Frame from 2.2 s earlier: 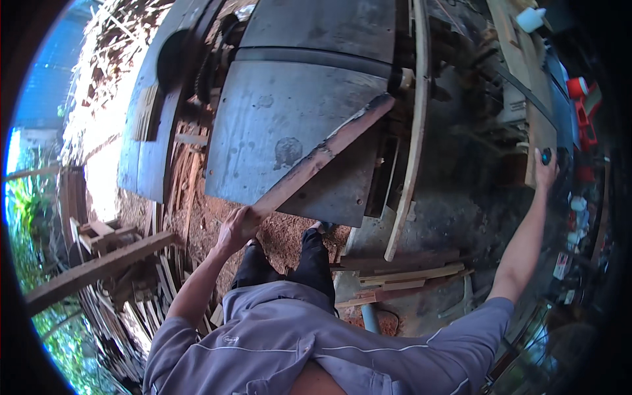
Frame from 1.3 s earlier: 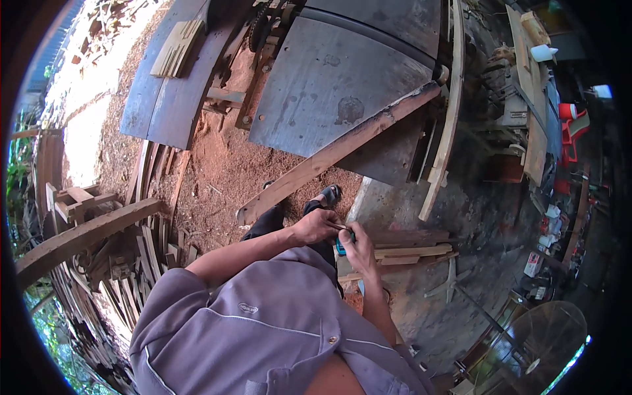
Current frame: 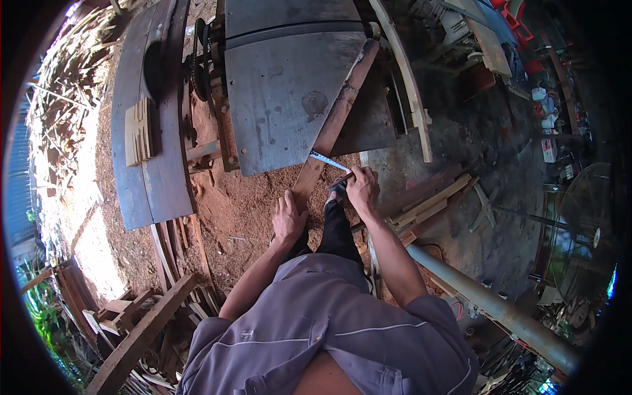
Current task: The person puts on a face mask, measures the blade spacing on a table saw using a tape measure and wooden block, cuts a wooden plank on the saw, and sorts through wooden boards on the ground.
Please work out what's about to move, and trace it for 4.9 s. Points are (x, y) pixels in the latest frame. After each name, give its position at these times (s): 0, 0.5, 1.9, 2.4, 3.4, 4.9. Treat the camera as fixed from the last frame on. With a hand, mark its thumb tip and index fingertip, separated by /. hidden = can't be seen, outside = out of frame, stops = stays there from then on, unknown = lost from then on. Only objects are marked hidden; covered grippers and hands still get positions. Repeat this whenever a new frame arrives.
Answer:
short reddish plank with dark edge: (337, 118) (328, 122) (306, 122) (325, 137) (284, 258) (115, 238)
teal tape measure: (354, 175) (352, 182) (463, 112) (513, 60) hidden hidden
left hand: (305, 212)/(288, 191) (296, 211)/(298, 214) (301, 219)/(285, 201) (309, 242)/(299, 236) (282, 329)/(275, 321) (174, 264)/(175, 269)
right hand: (352, 174)/(353, 172) (352, 182)/(352, 177) (467, 103)/(467, 106) (480, 48)/(490, 58) (270, 249)/(276, 250) (170, 238)/(176, 238)

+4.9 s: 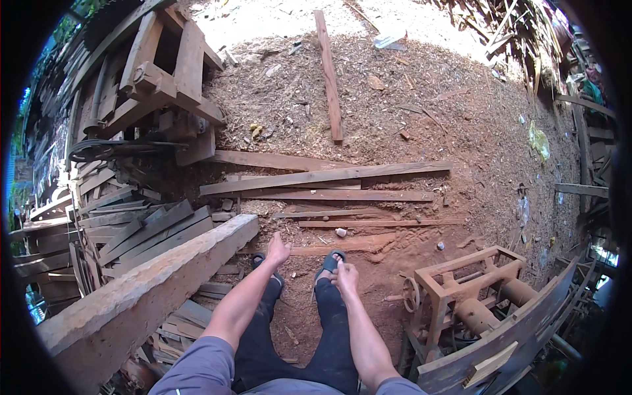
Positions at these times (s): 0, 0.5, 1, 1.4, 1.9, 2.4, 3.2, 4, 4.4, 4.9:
long pale wooden beam: (326, 176) (331, 174) (340, 176) (340, 189) (354, 198) (341, 157) (334, 99) (331, 94) (329, 101) (322, 111)
wide tan-brown plank: (281, 161) (281, 161) (281, 161) (281, 161) (281, 161) (281, 161) (297, 168) stops
left hand: (291, 243)/(278, 232) (264, 189)/(262, 175) (298, 188)/(293, 182) (313, 201)/(313, 196) (341, 216)/(335, 214) (337, 188)/(337, 193) (305, 171)/(296, 160) (310, 179)/(301, 160) stops
right hand: (340, 260)/(338, 265) (331, 254)/(331, 254) (325, 245)/(323, 249) (311, 245)/(310, 247) (297, 253)/(290, 240) (301, 256)/(312, 243) (340, 149)/(352, 142) (333, 136)/(350, 127) (337, 153)/(344, 150) (329, 146)/(333, 146)

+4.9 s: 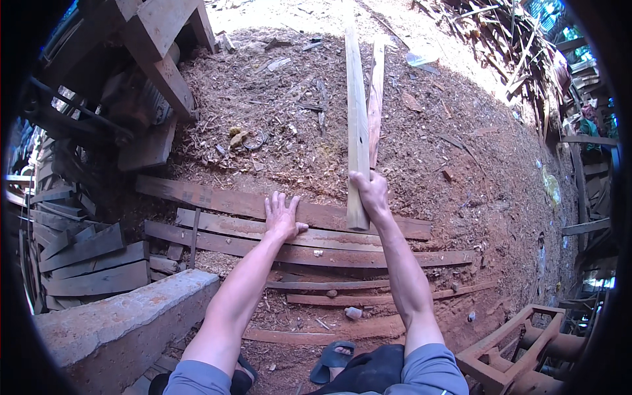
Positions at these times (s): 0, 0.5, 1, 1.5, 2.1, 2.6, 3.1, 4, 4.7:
long pale wooden beam: (357, 109) (345, 138) stops
wide tan-brown plank: (284, 209) (297, 209) (292, 228) (266, 236) (276, 250) (322, 246) (321, 246) (440, 301) (442, 293)
thin pale plank: (296, 236) (296, 236) (296, 236) (296, 236) (296, 236) (296, 236) (296, 236) (293, 234) (366, 145)
left hand: (308, 228)/(297, 196) (306, 225)/(296, 195) (296, 247)/(289, 230) (259, 241)/(271, 245) (289, 268)/(290, 273) (341, 281)/(339, 279) (346, 296)/(339, 288) (292, 244)/(287, 224) (355, 134)/(350, 129)
right hand: (355, 173)/(357, 178) (363, 222)/(377, 212) (372, 264)/(383, 232) (370, 308)/(371, 289) (373, 339)/(380, 336) (390, 343)/(373, 359) (361, 306)/(360, 308) (411, 357)/(410, 363) (415, 321)/(419, 329)

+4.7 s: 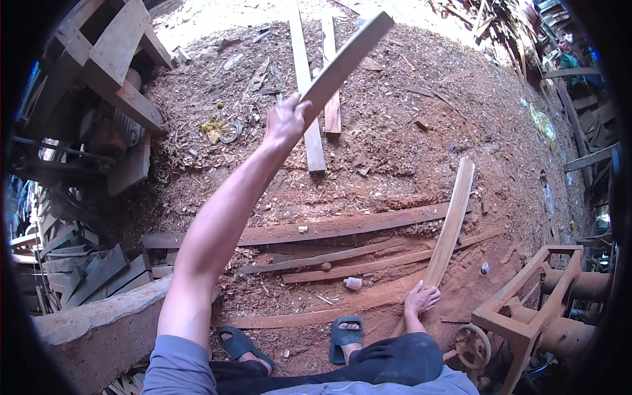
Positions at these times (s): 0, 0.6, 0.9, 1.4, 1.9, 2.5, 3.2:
wide tan-brown plank: (444, 247) (443, 246) (440, 256) (452, 265) (444, 262) (444, 258) (441, 266)
thin pale plank: (308, 107) (332, 110) stops
long dark reddish plank: (311, 231) (306, 230) (319, 226) (325, 177) (276, 119) (262, 132) (319, 169)
left hand: (302, 102)/(298, 99) (300, 244)/(296, 218) (293, 240)/(291, 219) (325, 187)/(309, 172) (258, 146)/(240, 137) (233, 183)/(224, 188) (342, 238)/(318, 226)
right hand: (422, 281)/(428, 289) (420, 283)/(429, 289) (419, 278)/(437, 283) (422, 294)/(440, 301) stops

